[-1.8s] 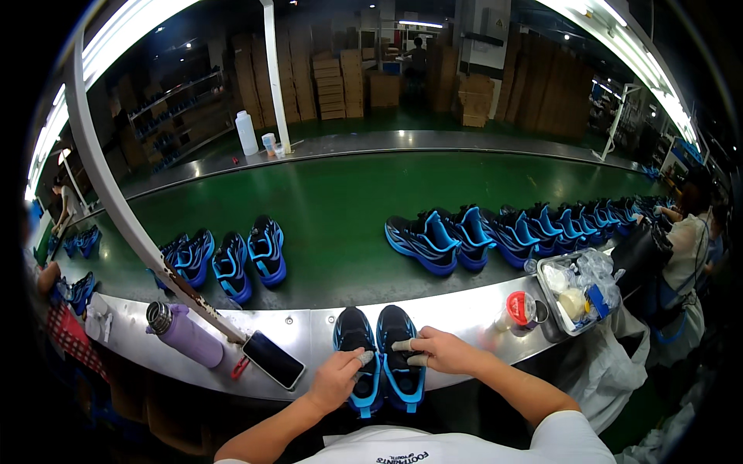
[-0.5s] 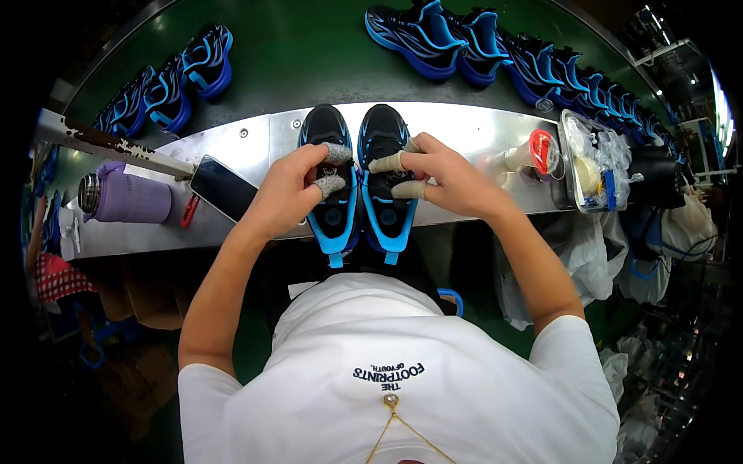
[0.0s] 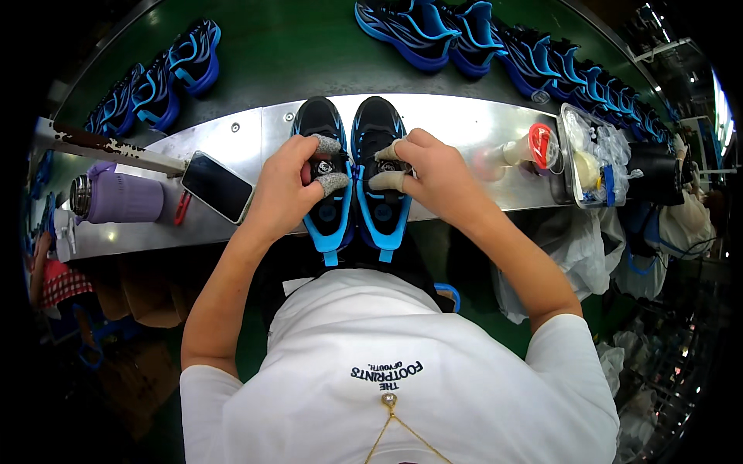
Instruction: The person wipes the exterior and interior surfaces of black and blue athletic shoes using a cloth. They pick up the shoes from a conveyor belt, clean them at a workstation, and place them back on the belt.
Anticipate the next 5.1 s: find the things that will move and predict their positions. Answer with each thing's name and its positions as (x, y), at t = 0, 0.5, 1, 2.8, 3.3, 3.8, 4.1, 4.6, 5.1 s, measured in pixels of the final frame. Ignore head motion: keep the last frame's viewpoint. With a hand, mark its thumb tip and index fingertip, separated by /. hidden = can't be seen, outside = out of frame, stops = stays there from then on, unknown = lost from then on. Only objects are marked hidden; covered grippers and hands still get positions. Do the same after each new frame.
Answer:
left hand: (332, 183)/(330, 155) (335, 182)/(332, 152) (335, 182)/(334, 152) (383, 206)/(397, 196) (384, 203)/(397, 196) (347, 177)/(331, 153) (340, 192)/(339, 161) (336, 181)/(333, 154) (334, 194)/(334, 157)
right hand: (384, 185)/(383, 158) (387, 189)/(385, 162) (381, 194)/(372, 166) (391, 189)/(377, 162) (392, 186)/(380, 161) (367, 130)/(358, 115) (331, 130)/(324, 115) (338, 132)/(329, 121) (341, 131)/(330, 121)

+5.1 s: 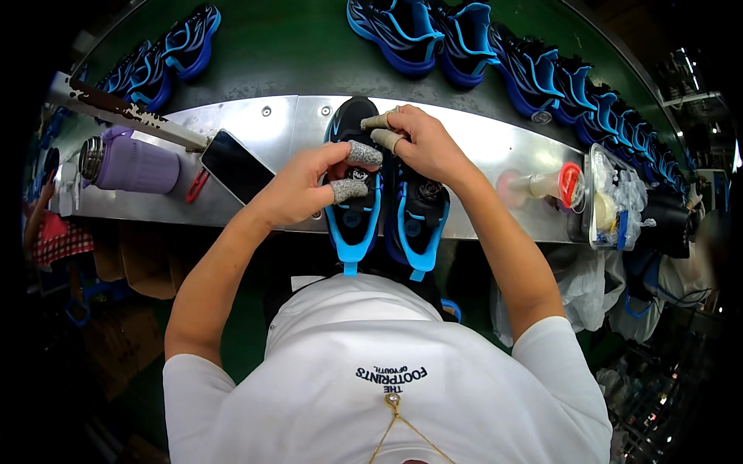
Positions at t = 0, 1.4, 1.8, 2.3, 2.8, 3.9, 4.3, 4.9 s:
black and blue athletic shoe: (354, 183) (350, 165) (313, 139) (207, 53) stops
black and blue athletic shoe: (418, 203) (417, 184) (379, 154) (271, 28) stops
black and blue athletic shoe: (394, 35) (394, 35) (394, 35) (363, 14) (351, 142) (397, 192) (362, 203) (360, 207)
black and blue athletic shoe: (461, 44) (461, 44) (461, 44) (442, 27) (424, 148) (447, 177) (438, 189) (439, 189)
left hand: (367, 202)/(370, 163) (390, 255)/(395, 231) (350, 167)/(346, 161) (403, 54)/(394, 32) (360, 240)/(355, 219) (362, 213)/(386, 188) (400, 191)/(399, 174) (404, 197)/(408, 173)
right hand: (380, 137)/(369, 124) (352, 185)/(346, 161) (442, 124)/(436, 110) (455, 66)/(463, 43) (428, 236)/(429, 213) (438, 206)/(429, 174) (455, 194)/(439, 169) (458, 195)/(454, 166)

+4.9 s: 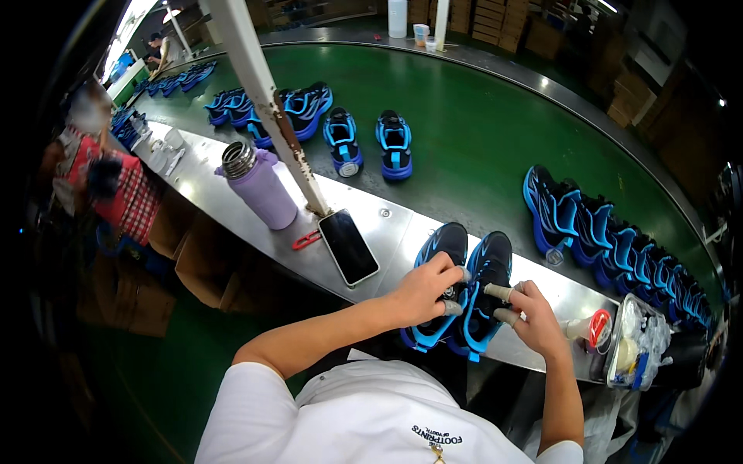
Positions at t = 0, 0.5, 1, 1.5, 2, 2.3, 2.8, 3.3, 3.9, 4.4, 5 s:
black and blue athletic shoe: (435, 284) (447, 282) (447, 285) (449, 285) (453, 286) (454, 287) (455, 288) (454, 288) (445, 286) stops
left hand: (455, 304)/(463, 287) (445, 298)/(453, 281) (443, 303)/(455, 281) (441, 297)/(457, 275) (448, 303)/(460, 276) (449, 297)/(454, 274) (448, 298)/(455, 277) (449, 301)/(465, 269) (444, 304)/(460, 277) (422, 307)/(435, 306) (416, 286)/(416, 284)
right hand: (495, 312)/(498, 289) (491, 307)/(493, 283) (486, 305)/(490, 282) (488, 306)/(493, 284) (493, 308)/(496, 287) (493, 309)/(497, 288) (496, 306)/(499, 282) (516, 295)/(513, 284) (504, 287)/(499, 276) (437, 294)/(441, 274) (467, 285)/(476, 256)

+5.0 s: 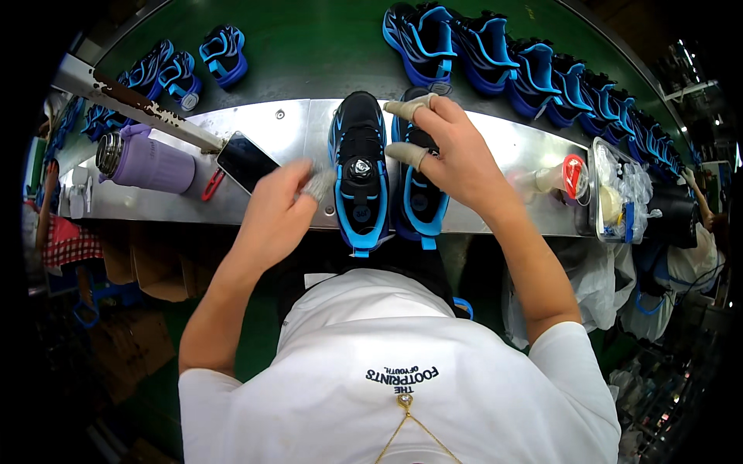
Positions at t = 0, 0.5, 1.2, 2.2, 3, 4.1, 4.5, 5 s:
black and blue athletic shoe: (360, 171) (360, 171) (360, 171) (360, 159) (364, 144) (255, 39) stops
black and blue athletic shoe: (423, 166) (423, 166) (423, 166) (419, 168) (426, 161) (308, 22) stops
black and blue athletic shoe: (419, 46) (419, 46) (419, 46) (419, 46) (419, 46) (411, 71) (417, 145) (425, 178)
black and blue athletic shoe: (484, 53) (484, 53) (484, 53) (484, 53) (484, 53) (454, 35) (458, 51) (468, 168)
left hand: (327, 186)/(329, 183) (348, 190)/(343, 193) (349, 213)/(367, 201) (400, 242)/(400, 209) (389, 229)/(398, 202) (410, 86)/(395, 76) (399, 212)/(386, 197) (389, 179)/(389, 132)
right hand: (387, 162)/(385, 123) (385, 184)/(369, 148) (361, 185)/(348, 169) (428, 165)/(422, 149) (374, 170)/(361, 141) (485, 64)/(478, 48) (475, 64)/(463, 50) (492, 221)/(491, 190)

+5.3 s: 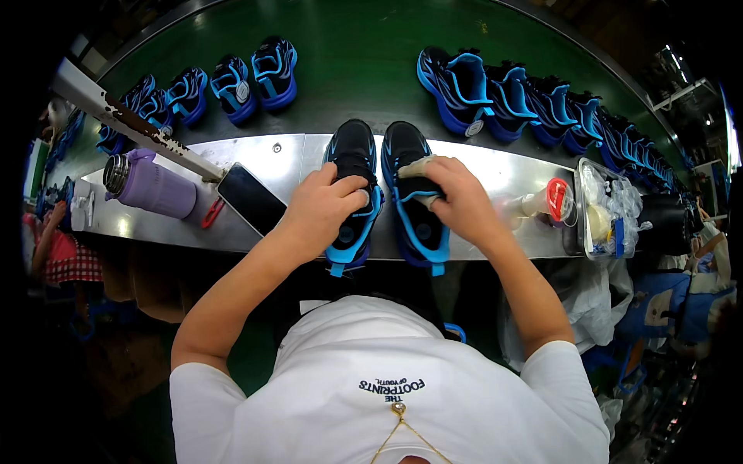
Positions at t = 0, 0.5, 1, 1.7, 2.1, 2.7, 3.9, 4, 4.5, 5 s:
black and blue athletic shoe: (351, 195) (356, 195) (357, 197) (355, 209) (359, 208) (361, 208) (364, 209) (366, 209) (360, 207) (360, 207)
black and blue athletic shoe: (416, 195) (415, 196) (415, 198) (425, 206) (428, 204) (433, 205) stops
left hand: (342, 209)/(360, 200) (343, 213)/(358, 188) (352, 211)/(376, 190) (361, 217)/(364, 200) (360, 215)/(368, 191) (357, 218)/(367, 188) (364, 221)/(371, 190) (367, 225)/(370, 197) (430, 260)/(435, 251) (442, 230)/(452, 229)
right hand: (434, 199)/(410, 170) (435, 206)/(413, 186) (424, 214)/(411, 200) (429, 214)/(420, 195) (434, 212)/(426, 191) (438, 213)/(436, 189) (448, 218)/(442, 193) (447, 215)/(439, 190) (451, 223)/(441, 198) (448, 212)/(441, 188)

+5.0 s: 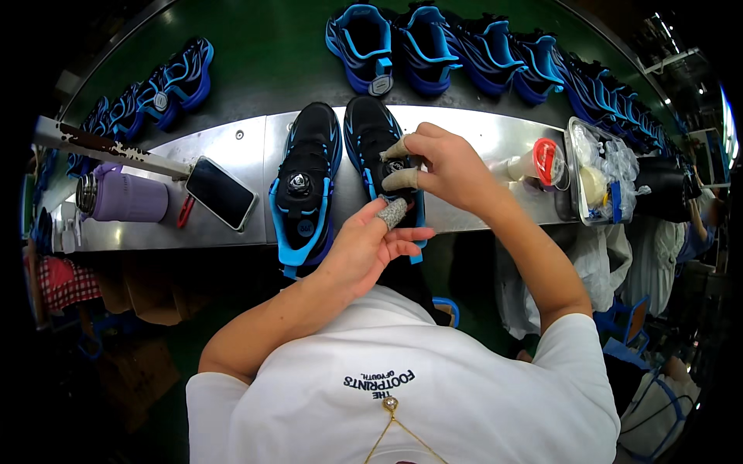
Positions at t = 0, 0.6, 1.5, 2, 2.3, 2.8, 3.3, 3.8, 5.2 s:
black and blue athletic shoe: (305, 186) (305, 186) (305, 186) (305, 186) (305, 186) (305, 186) (294, 186) (296, 186) (289, 188)
black and blue athletic shoe: (383, 172) (382, 171) (380, 177) (381, 177) (380, 177) (371, 175) (368, 176) (368, 176) (360, 161)
left hand: (392, 200)/(408, 198) (391, 203)/(408, 197) (395, 175)/(372, 152) (385, 187)/(376, 167) (370, 184)/(381, 156) (371, 235)/(385, 224) (300, 206)/(306, 172) (304, 194)/(299, 157) (270, 214)/(293, 211)
right hand: (397, 181)/(388, 154) (396, 183)/(385, 157) (380, 202)/(393, 134) (385, 198)/(396, 142) (383, 201)/(396, 138) (384, 194)/(371, 158) (391, 161)/(380, 145) (387, 158)/(376, 143) (289, 202)/(278, 175)

